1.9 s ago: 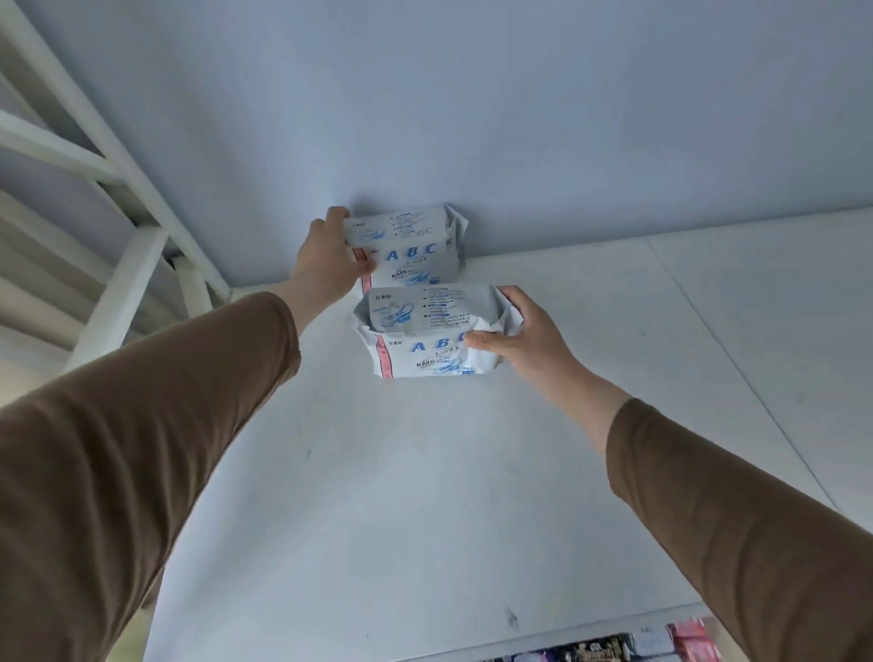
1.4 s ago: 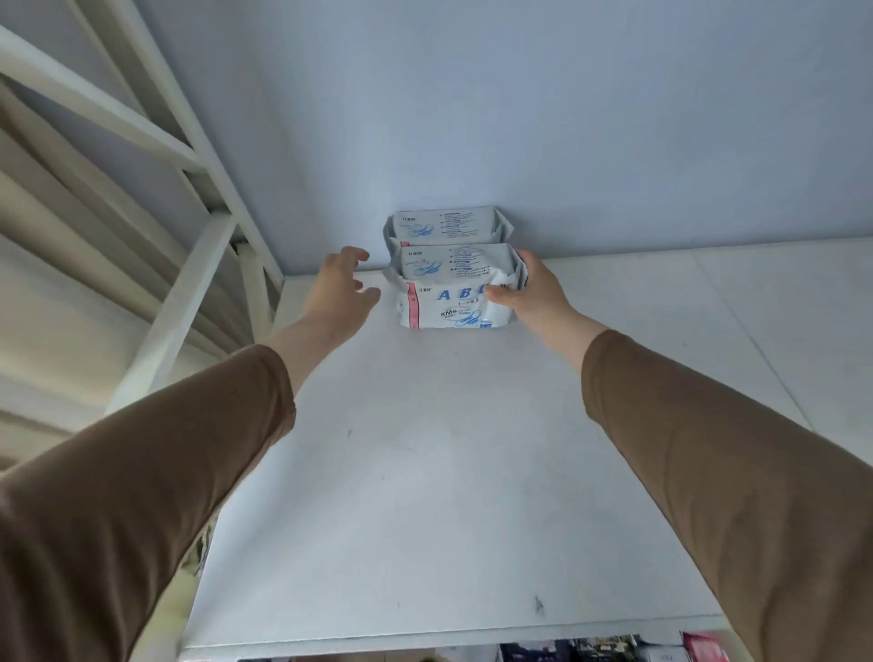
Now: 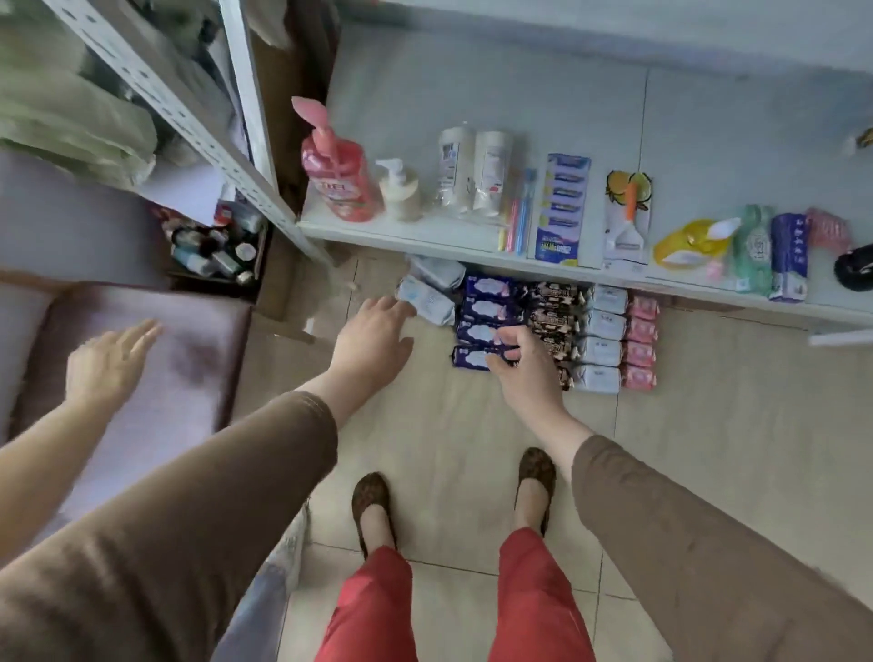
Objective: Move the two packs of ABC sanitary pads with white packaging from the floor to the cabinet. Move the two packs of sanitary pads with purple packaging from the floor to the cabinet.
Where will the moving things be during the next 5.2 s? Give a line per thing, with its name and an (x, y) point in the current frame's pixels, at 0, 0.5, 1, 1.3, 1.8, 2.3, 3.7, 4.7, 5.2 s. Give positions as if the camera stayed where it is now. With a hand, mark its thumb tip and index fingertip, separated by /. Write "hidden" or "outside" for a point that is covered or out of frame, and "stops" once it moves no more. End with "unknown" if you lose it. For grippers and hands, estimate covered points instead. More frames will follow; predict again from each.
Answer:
large white ABC pad pack: (439, 270) (439, 270) (439, 270) (446, 279) (437, 297) (539, 207) outside hidden hidden
large white ABC pad pack: (426, 300) (426, 300) (426, 300) (425, 319) (433, 346) (547, 349) outside outside outside
left hand: (408, 336)/(412, 310) (428, 336)/(425, 312) (420, 275)/(418, 247) (418, 272)/(427, 243) (412, 319)/(402, 278) (473, 280)/(425, 180) outside (518, 215)/(532, 160) (444, 394)/(441, 366)
right hand: (489, 354)/(496, 336) (466, 357)/(476, 331) (432, 325)/(443, 296) (433, 335)/(436, 306) (448, 370)/(452, 329) (595, 387)/(586, 274) outside (796, 194)/(801, 158) (532, 411)/(542, 387)

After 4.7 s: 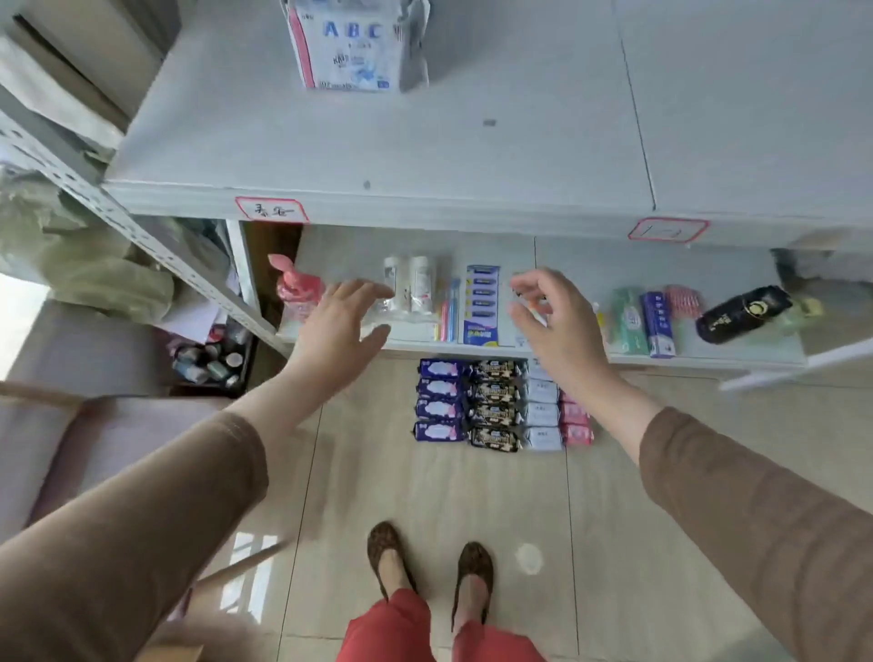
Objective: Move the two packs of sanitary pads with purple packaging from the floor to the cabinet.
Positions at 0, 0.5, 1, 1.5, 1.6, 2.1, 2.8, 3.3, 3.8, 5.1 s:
purple pad pack: (439, 408) (439, 408) (439, 408) (441, 413) (434, 419) (408, 370) outside outside outside outside
purple pad pack: (439, 431) (439, 431) (439, 431) (429, 443) (431, 451) (444, 426) (590, 94) outside outside outside
left hand: (384, 325)/(389, 296) (394, 458)/(392, 434) (426, 416)/(426, 396) (427, 423)/(422, 403) (420, 429)/(414, 412) (391, 388)/(382, 356) (504, 35)/outside outside outside (487, 61)/(483, 29)
right hand: (512, 305)/(511, 288) (469, 465)/(477, 444) (457, 440)/(458, 426) (442, 455)/(447, 438) (442, 462)/(449, 443) (470, 432)/(473, 398) (643, 95)/(641, 60) (585, 7)/outside outside (600, 72)/(599, 32)

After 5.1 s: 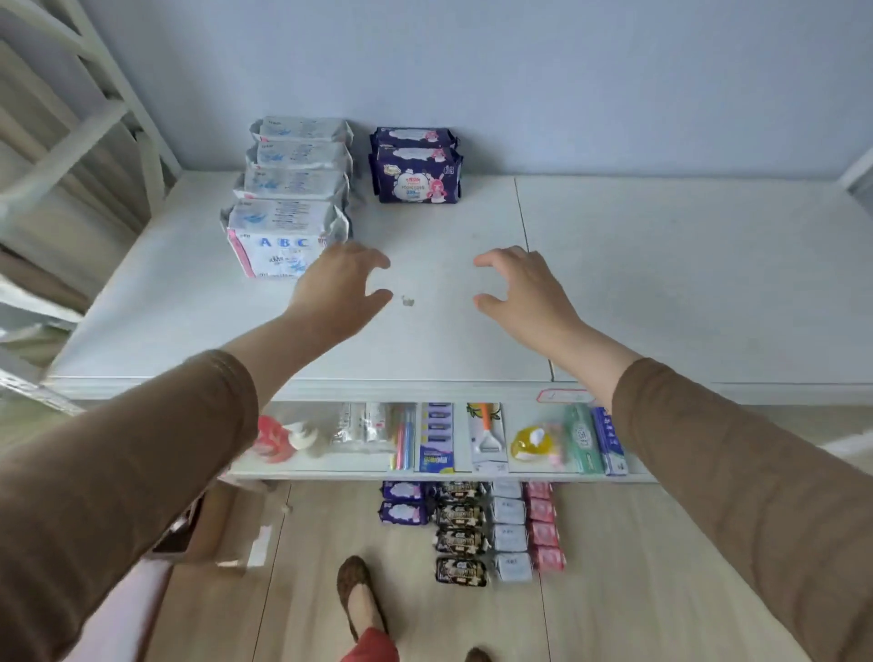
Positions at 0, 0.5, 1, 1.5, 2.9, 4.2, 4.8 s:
purple pad pack: (405, 490) (405, 490) (405, 490) (405, 490) (363, 489) (422, 186) (414, 178)
purple pad pack: (404, 513) (404, 513) (404, 513) (404, 513) (404, 570) (425, 237) (414, 214)
left hand: (387, 290)/(385, 263) (346, 519)/(350, 493) (367, 583)/(366, 554) (386, 517)/(383, 495) (343, 510)/(337, 467) (401, 193)/(388, 165) (373, 173)/(380, 162)
right hand: (480, 296)/(478, 264) (438, 530)/(437, 501) (425, 585)/(430, 557) (420, 532)/(422, 516) (437, 575)/(441, 519) (454, 259)/(461, 237) (439, 235)/(460, 213)

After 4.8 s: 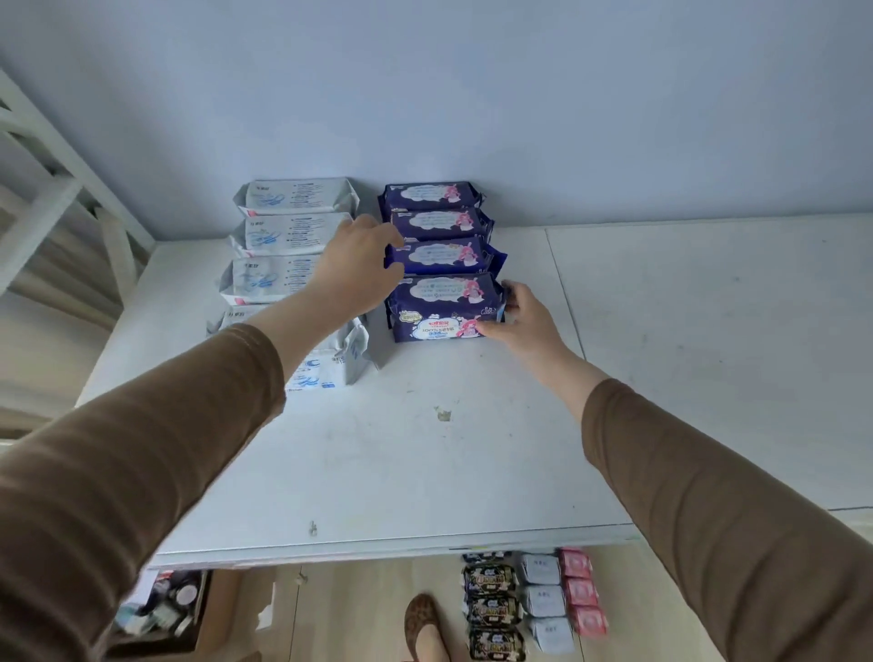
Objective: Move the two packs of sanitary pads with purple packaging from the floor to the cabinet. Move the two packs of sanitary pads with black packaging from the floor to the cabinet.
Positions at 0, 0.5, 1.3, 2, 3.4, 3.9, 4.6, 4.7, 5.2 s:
black pad pack: (494, 609) (494, 609) (494, 609) (494, 609) (595, 660) (618, 316) (559, 204) (558, 203) (557, 189)
black pad pack: (496, 643) (496, 643) (496, 643) (496, 643) outside (661, 425) (591, 274) (585, 262) (561, 232)
left hand: (393, 261)/(398, 243) (486, 484)/(475, 444) outside (485, 628)/(482, 599) outside/(535, 644) (585, 342)/(568, 310) (535, 206)/(528, 188) (534, 203)/(526, 184) (517, 189)/(508, 184)
right hand: (473, 325)/(495, 291) (599, 476)/(590, 430) outside outside/(521, 640) outside (700, 443)/(697, 392) (609, 293)/(619, 264) (603, 281)/(614, 254) (577, 251)/(583, 232)

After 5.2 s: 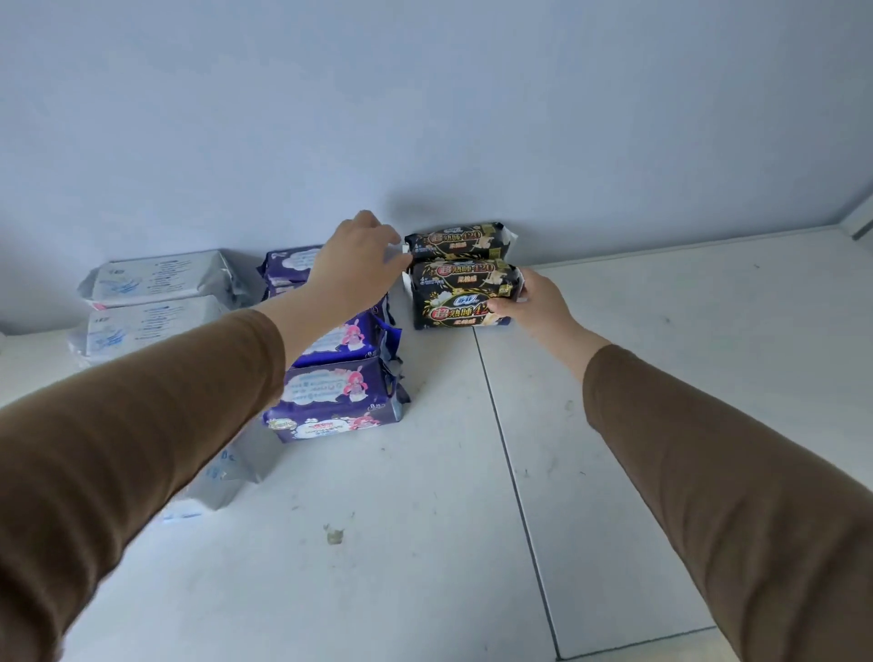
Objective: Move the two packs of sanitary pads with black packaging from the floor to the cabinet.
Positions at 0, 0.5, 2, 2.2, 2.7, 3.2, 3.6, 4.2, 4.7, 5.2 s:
black pad pack: (456, 617) (456, 617) (456, 617) (456, 617) (463, 610) outside outside (673, 539) (510, 354) (480, 315)
black pad pack: (460, 645) (460, 645) (460, 645) (460, 645) outside outside outside outside (602, 459) (512, 396)
left hand: (405, 252)/(399, 244) (420, 363)/(413, 343) outside outside/(438, 654) (448, 626)/(438, 594) outside outside (634, 583)/(607, 529) (485, 371)/(466, 328) (458, 337)/(441, 300)
right hand: (489, 309)/(496, 285) (527, 370)/(535, 335) outside outside/(497, 658) outside/(473, 643) outside outside outside/(795, 566) (631, 459)/(622, 412) (545, 404)/(545, 365)

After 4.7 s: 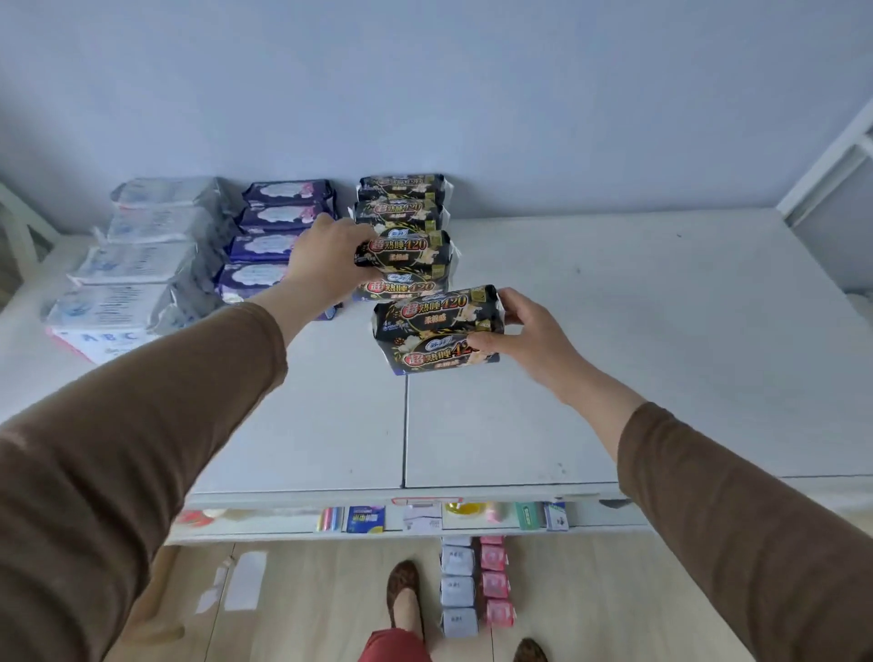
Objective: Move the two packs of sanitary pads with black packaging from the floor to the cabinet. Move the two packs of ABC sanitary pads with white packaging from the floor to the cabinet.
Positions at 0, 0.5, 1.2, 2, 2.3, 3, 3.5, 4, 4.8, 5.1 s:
black pad pack: (404, 262) (398, 238) stops
black pad pack: (439, 329) (398, 291) (391, 282) stops
small white ABC pad pack: (457, 591) (457, 591) (457, 591) (457, 591) (457, 591) (457, 591) (458, 598) (439, 630) (496, 404) (527, 269)
small white ABC pad pack: (460, 622) (460, 622) (460, 622) (460, 622) (460, 622) (460, 622) (456, 649) outside (591, 438) (581, 335)
left hand: (384, 273)/(375, 240) (381, 256)/(373, 226) (353, 265)/(351, 246) outside/(444, 633) outside (445, 623)/(442, 593) (454, 622)/(444, 590) (440, 653)/(421, 616) (500, 435)/(464, 381) (519, 296)/(496, 249)
right hand: (471, 339)/(476, 308) (431, 307)/(441, 280) (430, 300)/(460, 263) (562, 652)/(555, 604) outside (480, 648)/(471, 616) outside/(470, 643) outside/(506, 656) (637, 503)/(627, 446) (617, 373)/(614, 327)

